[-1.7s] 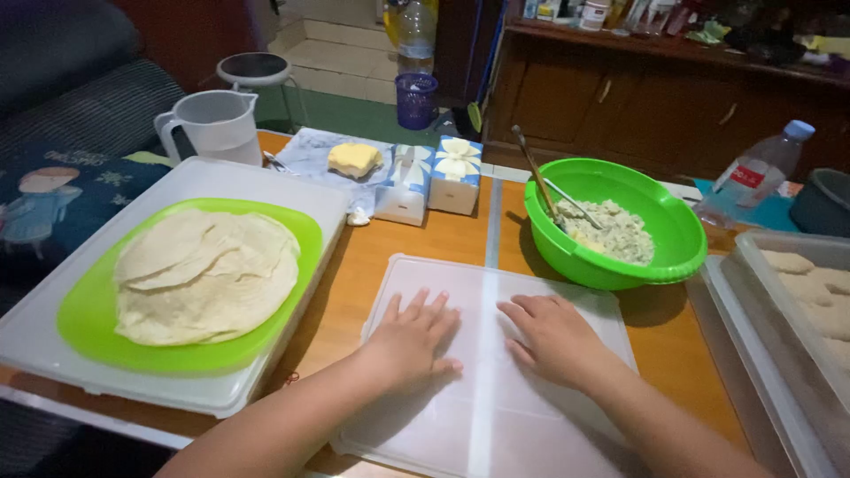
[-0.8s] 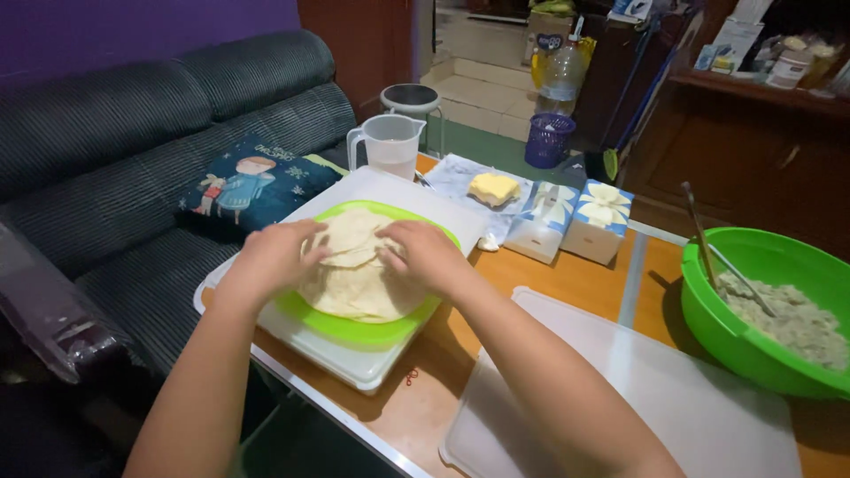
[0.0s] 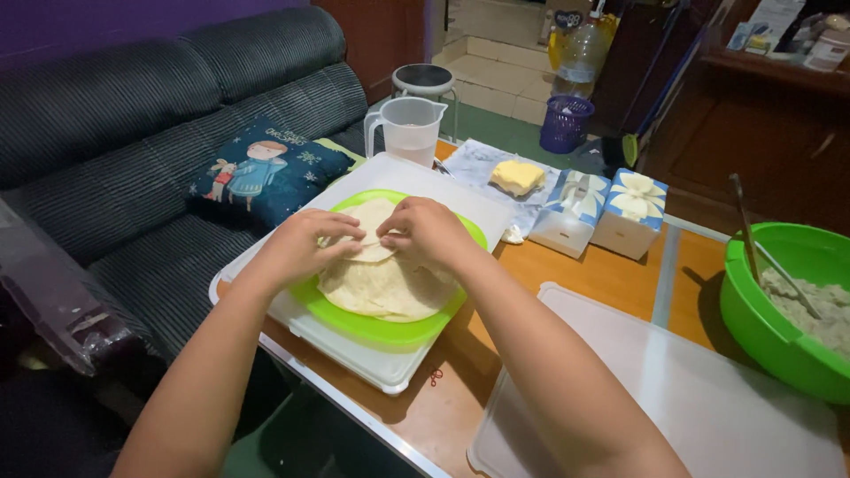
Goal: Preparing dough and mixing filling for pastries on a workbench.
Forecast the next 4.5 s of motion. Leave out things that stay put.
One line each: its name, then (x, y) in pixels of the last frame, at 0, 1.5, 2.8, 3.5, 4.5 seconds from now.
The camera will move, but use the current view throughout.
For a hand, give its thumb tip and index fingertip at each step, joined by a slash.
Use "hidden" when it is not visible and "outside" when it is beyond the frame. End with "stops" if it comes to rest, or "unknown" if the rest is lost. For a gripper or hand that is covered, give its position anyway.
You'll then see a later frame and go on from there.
round dough wrapper: (368, 232) (359, 230) (428, 138) (735, 433) (727, 468)
left hand: (358, 250)/(361, 236) (350, 229)/(345, 211) (436, 98)/(432, 92) (689, 349)/(680, 355) (666, 415)/(664, 407)
right hand: (386, 245)/(381, 234) (367, 216)/(374, 216) (468, 120)/(456, 130) (728, 372)/(711, 380) (735, 448)/(729, 415)

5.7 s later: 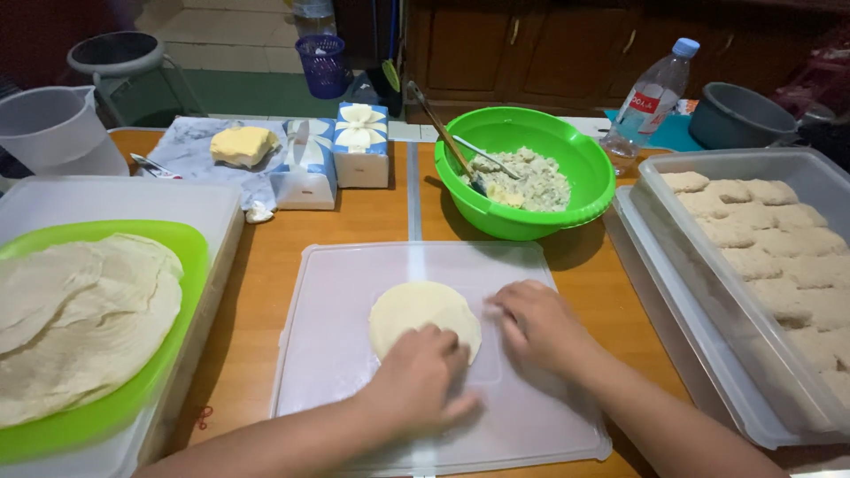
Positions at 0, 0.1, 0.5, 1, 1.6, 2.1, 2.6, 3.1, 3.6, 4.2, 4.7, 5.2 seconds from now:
green mixing bowl with filling: (525, 173) (525, 173) (525, 173) (525, 173) (531, 173) (550, 219) (552, 358) (564, 342) (564, 342) (568, 346) (566, 342) (560, 336)
wooden-handled spatula: (445, 137) (445, 137) (445, 137) (445, 137) (445, 137) (445, 137) (445, 137) (483, 429) (646, 328) (649, 342) (626, 358) (605, 353)
small pale spoon: (485, 155) (485, 155) (485, 155) (485, 155) (485, 155) (485, 155) (485, 155) (487, 363) (513, 295) (493, 298) (487, 294) (483, 287)
translucent plastic lid: (436, 356) (436, 356) (436, 356) (436, 356) (446, 351) (402, 332) (372, 325) stops
left hand: (474, 403)/(460, 366) (450, 362)/(442, 343) (445, 340)/(439, 299) (434, 243)/(425, 228) (392, 288)/(355, 288) (342, 262)/(313, 276) (473, 295)/(481, 282) (467, 364)/(507, 387) (518, 319)/(531, 294) (499, 294)/(482, 266) (493, 287)/(473, 260) (485, 284)/(468, 254)
right hand: (504, 321)/(491, 305) (481, 310)/(483, 296) (466, 314)/(470, 313) (521, 242)/(516, 273) (563, 206)/(559, 203) (642, 276)/(630, 280) (675, 352)/(659, 343) (508, 471)/(473, 448) (679, 312)/(676, 309) (698, 339)/(670, 327) (684, 353)/(711, 358) (640, 356)/(641, 348)

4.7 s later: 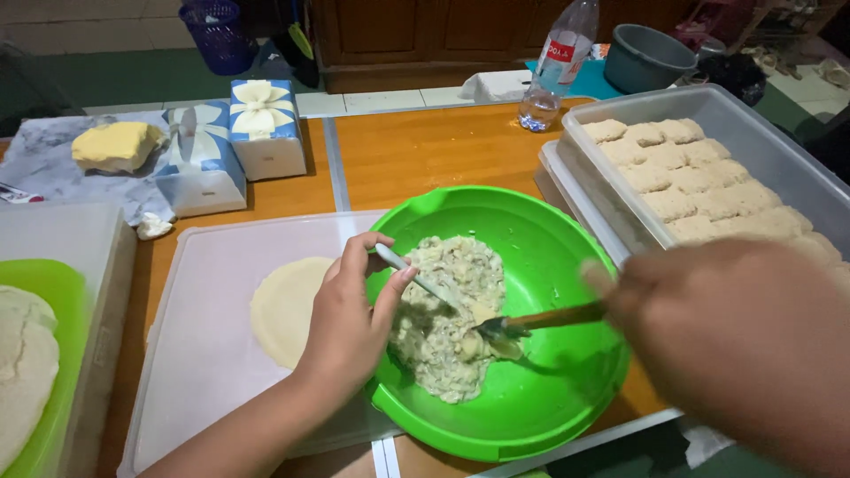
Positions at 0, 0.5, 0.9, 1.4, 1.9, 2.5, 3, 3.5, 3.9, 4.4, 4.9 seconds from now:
wooden-handled spatula: (564, 316) (546, 312) (535, 305) (538, 294) (515, 333) (515, 336) (529, 332) (523, 323) (531, 312) (512, 312) (533, 344)
right hand: (614, 316)/(641, 315) (573, 321)/(575, 309) (622, 313)/(575, 301) (570, 287)/(560, 287) (583, 360)/(523, 332) (592, 355)/(533, 337) (608, 353)/(550, 340) (602, 348)/(619, 339) (572, 320)/(547, 310) (553, 333)/(546, 317) (616, 387)/(613, 377)

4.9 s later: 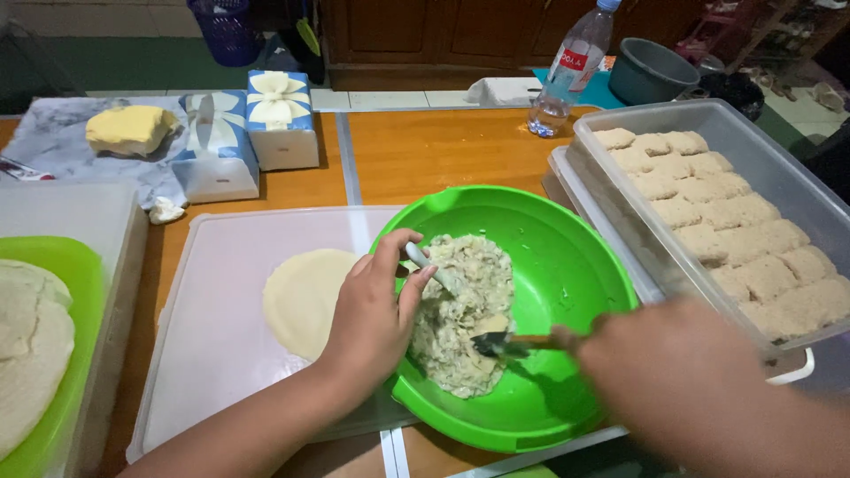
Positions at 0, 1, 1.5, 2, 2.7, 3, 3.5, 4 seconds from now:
wooden-handled spatula: (539, 341) (536, 313) (531, 342) (531, 336) (523, 325) (542, 318) (502, 307) (518, 315)
right hand: (626, 379)/(621, 371) (581, 317)/(570, 311) (620, 366)/(564, 336) (629, 344)/(564, 325) (601, 322)/(564, 322) (613, 305)/(566, 313) (560, 300)/(526, 305) (597, 334)/(601, 336)

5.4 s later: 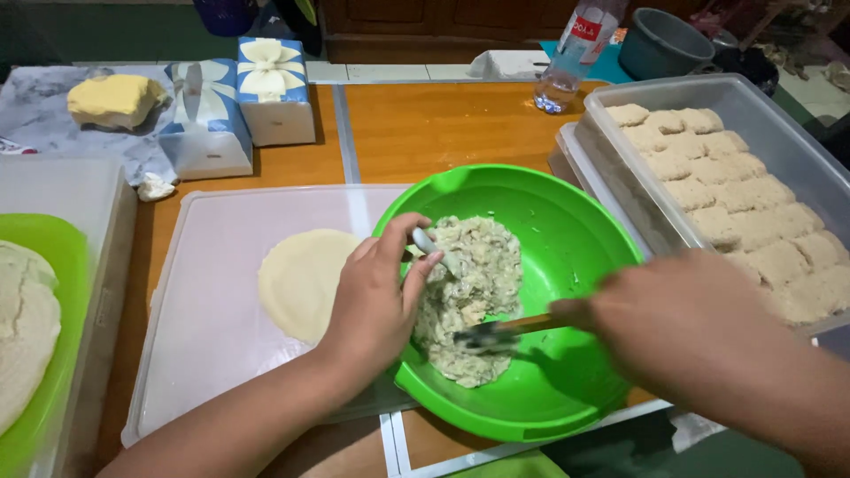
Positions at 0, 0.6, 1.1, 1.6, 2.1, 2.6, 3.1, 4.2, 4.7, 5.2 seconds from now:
green mixing bowl with filling: (510, 301) (517, 294) (498, 274) (510, 287) (504, 278) (509, 288) (516, 292) (511, 287) stops
wooden-handled spatula: (535, 324) (602, 260) (523, 233) (545, 318) (520, 217) (520, 296) (555, 242) (555, 318) (556, 292) (583, 282)
small pale spoon: (433, 248) (431, 237) (407, 228) (427, 237) (412, 232) (414, 236) (420, 240) stops
left hand: (436, 259)/(421, 226) (428, 252)/(417, 214) (409, 243)/(397, 210) (415, 249)/(410, 223) (400, 244)/(392, 221) (404, 252)/(405, 225) (411, 252)/(413, 228) (412, 252)/(414, 226) (417, 254)/(421, 229) (420, 252)/(425, 228)
right hand: (626, 330)/(556, 322) (647, 283)/(619, 266) (553, 245)/(539, 225) (611, 326)/(583, 312) (555, 225)/(542, 217) (587, 280)/(558, 277) (615, 243)/(590, 236) (605, 340)/(633, 329) (622, 303)/(613, 282) (681, 286)/(605, 276)

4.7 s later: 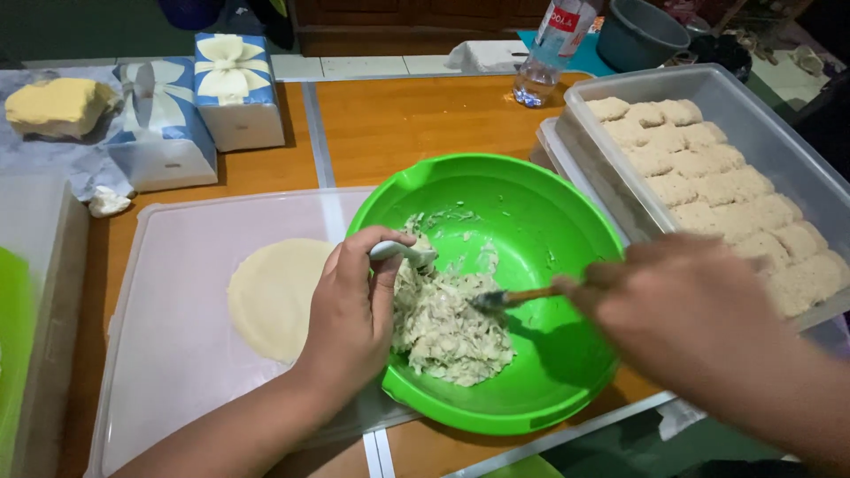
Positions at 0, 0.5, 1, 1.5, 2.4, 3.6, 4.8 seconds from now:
wooden-handled spatula: (538, 293) (564, 282) (536, 248) (484, 238) (480, 210) (458, 236) (528, 333)
small pale spoon: (400, 251) (401, 248) (399, 245) (391, 239) (386, 233) (387, 229) (391, 247)
left hand: (393, 263)/(395, 238) (395, 262)/(399, 236) (395, 259)/(399, 232) (384, 253)/(388, 227) (381, 248)/(377, 223) (377, 243)/(370, 220) (380, 256)/(375, 235)
right hand: (604, 302)/(594, 281) (661, 284)/(586, 275) (609, 245)/(574, 251) (549, 223)/(522, 236) (543, 202)/(508, 207) (482, 235)/(477, 223) (579, 346)/(552, 337)

